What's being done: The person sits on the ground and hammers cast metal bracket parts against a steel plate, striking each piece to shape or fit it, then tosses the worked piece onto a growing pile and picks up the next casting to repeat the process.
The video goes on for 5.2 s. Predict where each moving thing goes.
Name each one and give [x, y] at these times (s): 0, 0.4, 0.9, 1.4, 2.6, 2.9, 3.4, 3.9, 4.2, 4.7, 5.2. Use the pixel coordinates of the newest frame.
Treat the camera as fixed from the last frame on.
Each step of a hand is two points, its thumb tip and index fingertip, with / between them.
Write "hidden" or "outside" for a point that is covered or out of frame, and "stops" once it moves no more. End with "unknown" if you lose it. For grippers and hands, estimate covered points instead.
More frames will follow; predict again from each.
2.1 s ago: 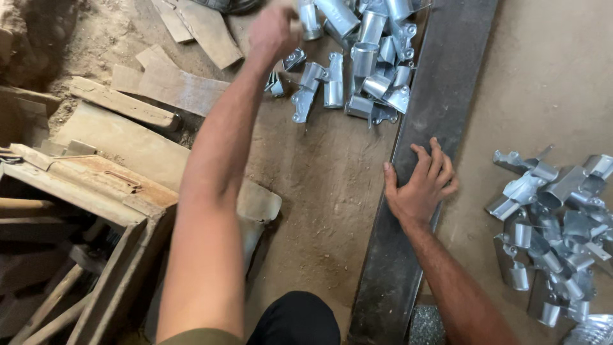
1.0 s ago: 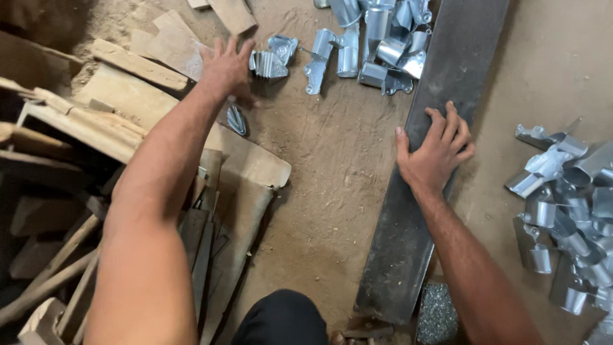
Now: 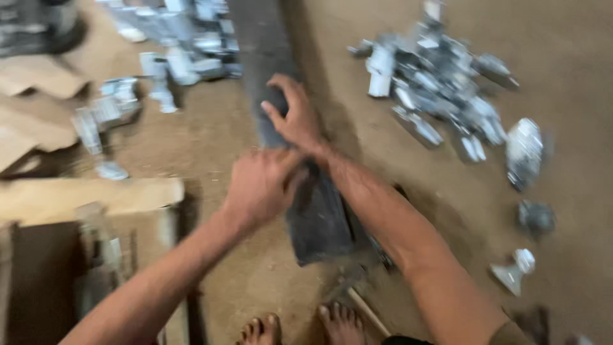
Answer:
rectangular metal tray of rivets: [392, 222] [392, 222] [383, 219] [414, 221] [433, 229] stops
bunch of silver metal brackets: [436, 105] [436, 105] [436, 105] [436, 105] [436, 105] [442, 94] [436, 106] [441, 118] [455, 121] [252, 196] [222, 243]
left hand: [297, 178]/[295, 162] [318, 205]/[328, 156] [309, 200]/[322, 155] [336, 240]/[346, 205] [384, 120]/[382, 88] [441, 69]/[383, 37] [438, 112]/[401, 86] [440, 118]/[417, 89] [448, 126]/[443, 87] [237, 222]/[217, 187] [207, 238]/[218, 214]
right hand: [259, 99]/[266, 74] [430, 159]/[438, 150] [365, 245]/[388, 197] [389, 247]/[433, 214] [485, 173]/[510, 157] [468, 108]/[507, 71] [443, 108]/[460, 79] [435, 113]/[453, 89] [450, 119]/[468, 107] [256, 220]/[275, 196] [271, 287]/[271, 270]

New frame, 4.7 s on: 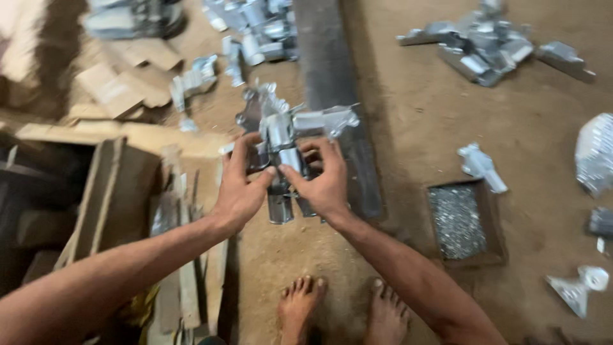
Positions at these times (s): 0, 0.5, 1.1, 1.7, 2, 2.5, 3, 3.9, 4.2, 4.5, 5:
bunch of silver metal brackets: [284, 149] [258, 202] [265, 191] [265, 191] [265, 191] [265, 191] [265, 191] [265, 191] [265, 191] [265, 191] hidden
cluster of silver metal brackets: [484, 48] [484, 48] [484, 48] [484, 48] [484, 48] [484, 48] [482, 52] [465, 78] [466, 90] [381, 127] [267, 189]
small silver metal bracket: [482, 167] [482, 167] [479, 159] [309, 179] [298, 206] hidden hidden hidden hidden hidden hidden
left hand: [270, 172]/[259, 140] [247, 196]/[260, 180] [339, 249]/[359, 254] [305, 75]/[298, 86] [350, 85]/[347, 78] [435, 74]/outside [445, 66]/[479, 21] [434, 87]/[471, 48] [448, 104]/[487, 51] [377, 148]/[402, 86] [255, 225]/[245, 168]
right hand: [285, 169]/[302, 151] [290, 234]/[292, 219] [467, 163]/[486, 149] [323, 173]/[326, 164] [438, 121]/[443, 120] [538, 79]/[608, 31] [516, 74]/[545, 40] [498, 84]/[519, 61] [486, 116]/[497, 92] [396, 163]/[407, 145] [300, 209]/[296, 190]

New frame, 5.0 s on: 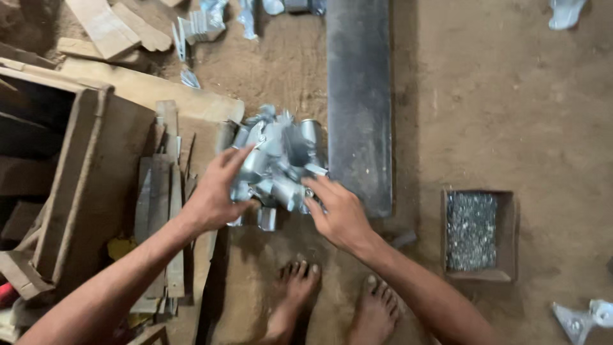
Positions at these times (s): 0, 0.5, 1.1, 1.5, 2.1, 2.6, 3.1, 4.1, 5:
cluster of silver metal brackets: [275, 165] [274, 183] stops
silver bracket with cylindrical socket: [567, 12] [567, 12] outside [456, 71] [345, 175] [298, 175] [279, 142] [354, 181] [346, 175]
left hand: [257, 207]/[253, 145] [369, 155]/[392, 110] [371, 122]/[415, 87] [385, 123]/[401, 70] [336, 187]/[324, 155] [273, 174]/[287, 160] [229, 138]/[237, 120] [333, 174]/[329, 176] [327, 182]/[327, 180]
right hand: [308, 198]/[306, 177] [516, 80]/[522, 75] [540, 3]/[531, 9] [452, 118]/[447, 115] [462, 241]/[473, 235] [458, 253]/[467, 225] [461, 267]/[464, 244] [465, 265]/[466, 247] [477, 256]/[480, 251]

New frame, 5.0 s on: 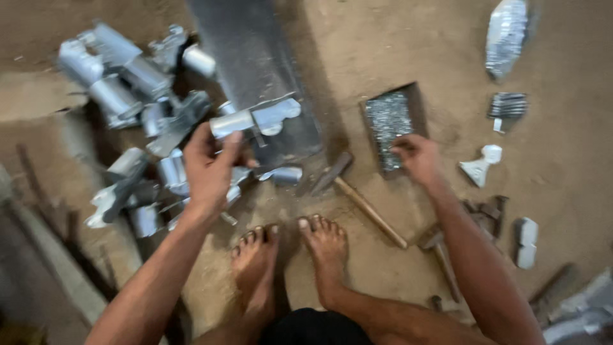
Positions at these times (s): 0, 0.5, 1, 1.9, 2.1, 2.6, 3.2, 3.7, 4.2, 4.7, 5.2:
rectangular metal tray of rivets: [394, 127] [394, 127] [368, 110] [343, 117] stops
wooden-handled hammer: [354, 196] [354, 196] [354, 196] [354, 196] [344, 185] [362, 198] [367, 170] [405, 204] [349, 207] [346, 231] [346, 231]
silver bracket with cylindrical socket: [255, 119] [260, 120] [260, 120] [267, 112] [276, 114] [278, 122] [278, 126] [274, 121] [273, 122] [258, 130] [254, 124]
left hand: [237, 134]/[236, 132] [249, 134]/[251, 127] [247, 135]/[249, 129] [254, 125]/[259, 119] [264, 130]/[267, 122] [267, 139]/[268, 127] [265, 145]/[267, 133] [260, 141]/[260, 130] [258, 139]/[258, 129] [249, 144]/[247, 136] [243, 136]/[244, 132]
right hand: [395, 149]/[396, 144] [401, 125]/[401, 125] [333, 96]/[334, 95] [311, 144]/[309, 124] [348, 192]/[355, 183] [384, 231]/[392, 221] [370, 204]/[372, 198] [360, 220]/[366, 214] [359, 233]/[368, 235] [374, 206]/[377, 201] [302, 156]/[318, 138]

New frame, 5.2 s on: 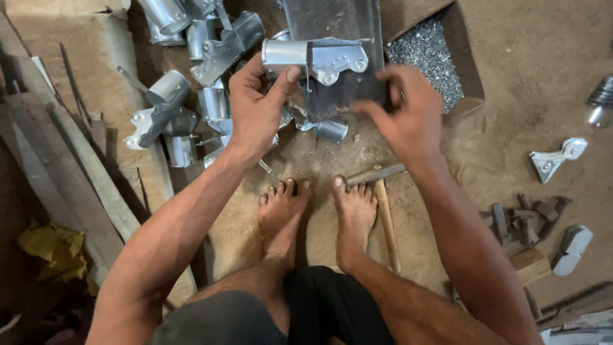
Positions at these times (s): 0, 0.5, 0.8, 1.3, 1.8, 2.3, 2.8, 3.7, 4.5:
wooden-handled hammer: [383, 201] [391, 192] [430, 142] [405, 120] [496, 191] [383, 194] [377, 204] [377, 204] [388, 189]
silver bracket with cylindrical socket: [312, 58] [319, 72] [320, 72] [319, 73] [320, 70] [324, 49] [310, 31] [310, 37] [315, 49]
left hand: [297, 71]/[298, 66] [302, 87]/[304, 75] [303, 85]/[303, 72] [303, 87]/[303, 76] [303, 83]/[302, 73] [312, 39]/[307, 35] [317, 20]/[304, 14] [310, 16]/[299, 17] [325, 32]/[290, 48]
right hand: [358, 108]/[382, 88] [397, 224]/[395, 229] [432, 202]/[439, 202] [424, 184]/[429, 191] [430, 194]/[433, 190] [404, 212]/[404, 216] [395, 166]/[394, 158] [393, 145]/[395, 137] [409, 227]/[418, 227]

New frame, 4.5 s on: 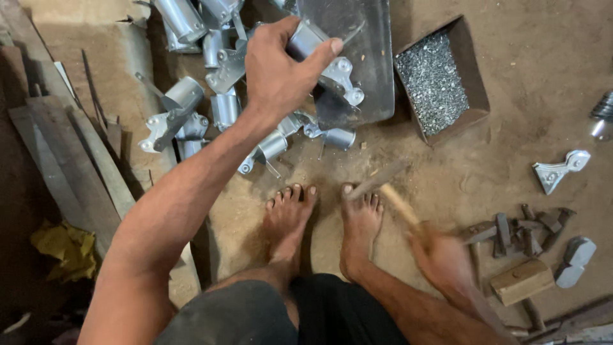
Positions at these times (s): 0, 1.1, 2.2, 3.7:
wooden-handled hammer: [392, 196] [434, 189] [390, 205] [399, 116]
silver bracket with cylindrical socket: [325, 59] [328, 58] [315, 76] [340, 72]
left hand: [335, 44]/[300, 59] [338, 43]/[312, 45] [326, 62]/[302, 65] [355, 57]/[336, 54]
right hand: [412, 235]/[421, 235] [410, 202]/[414, 198] [357, 90]/[360, 77] [420, 175]/[425, 179]

